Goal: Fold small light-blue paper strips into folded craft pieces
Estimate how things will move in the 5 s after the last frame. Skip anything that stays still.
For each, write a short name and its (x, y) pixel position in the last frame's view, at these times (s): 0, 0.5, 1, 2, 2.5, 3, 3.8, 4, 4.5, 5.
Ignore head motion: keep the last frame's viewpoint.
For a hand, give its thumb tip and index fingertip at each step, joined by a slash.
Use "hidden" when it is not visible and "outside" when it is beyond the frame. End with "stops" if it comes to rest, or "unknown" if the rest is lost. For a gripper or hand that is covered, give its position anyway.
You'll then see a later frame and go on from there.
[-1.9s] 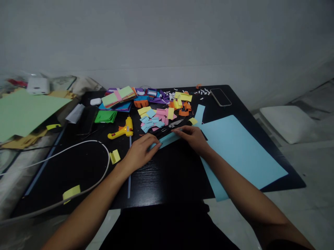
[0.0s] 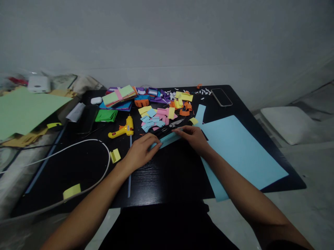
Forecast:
long light-blue paper strip: (162, 142) (162, 142) (162, 142) (162, 141) (156, 157) (157, 160) stops
left hand: (160, 145)/(161, 145) (160, 145)/(161, 145) (160, 145)/(161, 145) (160, 142)/(158, 143) (168, 149)/(166, 142) (167, 147)/(167, 140) (167, 146)/(166, 142) (166, 146)/(167, 141) (166, 146)/(168, 142) (165, 145)/(167, 139)
right hand: (175, 131)/(173, 131) (174, 130)/(173, 131) (174, 130)/(173, 130) (176, 130)/(176, 129) (168, 141)/(169, 135) (168, 137)/(169, 136) (168, 138)/(170, 135) (168, 137)/(170, 135) (169, 137)/(171, 134) (171, 133)/(170, 132)

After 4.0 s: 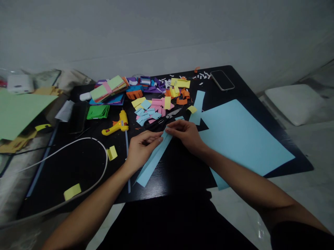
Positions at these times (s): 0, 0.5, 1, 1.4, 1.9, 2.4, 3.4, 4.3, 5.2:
long light-blue paper strip: (156, 156) (156, 155) (156, 155) (154, 155) (156, 157) (163, 159) (168, 153) (152, 133) (151, 132)
left hand: (163, 139)/(163, 134) (163, 139)/(165, 135) (162, 138)/(163, 132) (162, 137)/(163, 132) (162, 138)/(163, 132) (165, 140)/(160, 133) (160, 133)/(153, 140) (150, 127)/(146, 136) (156, 131)/(151, 142)
right hand: (164, 130)/(167, 127) (165, 130)/(167, 126) (167, 125)/(166, 123) (165, 130)/(166, 125) (169, 124)/(168, 122) (164, 130)/(167, 125) (157, 144)/(159, 145) (157, 144)/(159, 148) (158, 142)/(160, 150)

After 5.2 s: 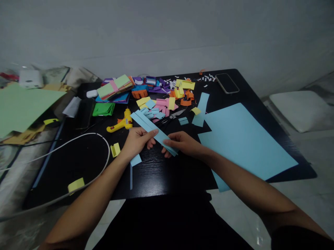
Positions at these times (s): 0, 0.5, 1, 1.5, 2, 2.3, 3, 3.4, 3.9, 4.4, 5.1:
long light-blue paper strip: (155, 131) (146, 125) (146, 124) (147, 129) (156, 137) (173, 153) (165, 158) (156, 160) (148, 158) stops
left hand: (159, 131)/(154, 141) (148, 123)/(146, 133) (151, 126)/(148, 133) (128, 112)/(128, 121) (139, 115)/(136, 125) (158, 129)/(155, 133) (158, 128)/(160, 135) (166, 134)/(163, 139) (169, 138)/(162, 141) (170, 140)/(163, 142) (166, 136)/(162, 142)
right hand: (161, 141)/(163, 149) (162, 140)/(164, 146) (162, 140)/(165, 145) (162, 144)/(164, 148) (160, 150)/(156, 149) (162, 135)/(157, 141) (164, 136)/(166, 138) (161, 142)/(166, 141) (167, 134)/(168, 137) (165, 135)/(166, 138) (164, 135)/(167, 140)

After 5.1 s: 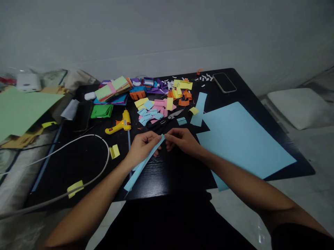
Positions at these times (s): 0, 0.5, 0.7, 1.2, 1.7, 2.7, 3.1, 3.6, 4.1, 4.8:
long light-blue paper strip: (145, 161) (146, 163) (146, 164) (147, 161) (150, 154) (151, 156) (156, 147) (162, 123) (177, 155) (179, 152)
left hand: (164, 137)/(161, 143) (165, 137)/(161, 140) (164, 137)/(160, 141) (165, 138)/(161, 142) (166, 138)/(160, 142) (167, 140)/(163, 146) (166, 140)/(161, 145) (148, 127)/(145, 129) (163, 139)/(160, 139) (159, 135)/(156, 142)
right hand: (163, 136)/(166, 141) (162, 138)/(164, 142) (162, 139)/(164, 143) (163, 136)/(166, 141) (166, 132)/(168, 135) (160, 139)/(164, 140) (167, 130)/(169, 132) (180, 115)/(182, 117) (160, 144)/(156, 150) (158, 143)/(159, 148)

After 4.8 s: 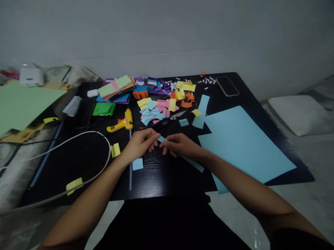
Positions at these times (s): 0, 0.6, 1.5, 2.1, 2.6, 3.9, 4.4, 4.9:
long light-blue paper strip: (180, 153) (180, 153) (179, 153) (179, 155) (177, 153) (168, 144) (167, 143) (166, 141)
left hand: (161, 135)/(158, 142) (162, 136)/(158, 143) (167, 137)/(163, 139) (162, 132)/(157, 145) (160, 135)/(157, 137) (158, 136)/(152, 138) (165, 138)/(162, 139) (147, 124)/(146, 128)

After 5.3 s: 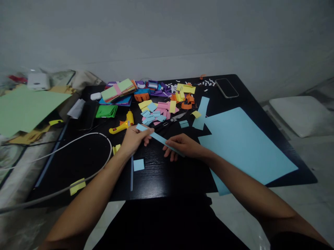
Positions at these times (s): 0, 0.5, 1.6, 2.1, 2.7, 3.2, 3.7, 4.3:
long light-blue paper strip: (160, 140) (149, 131) (164, 145) (164, 143) (158, 141) (156, 134) (159, 128) (159, 126)
left hand: (155, 132)/(150, 134) (158, 132)/(155, 137) (156, 131)/(156, 129) (160, 137)/(158, 133) (153, 128)/(150, 135) (155, 134)/(162, 134) (161, 135)/(161, 142) (159, 132)/(158, 139)
right hand: (163, 143)/(163, 151) (163, 140)/(164, 148) (162, 144)/(161, 148) (163, 140)/(164, 145) (163, 156)/(161, 148) (167, 137)/(164, 135) (174, 128)/(172, 128) (179, 126)/(178, 136)

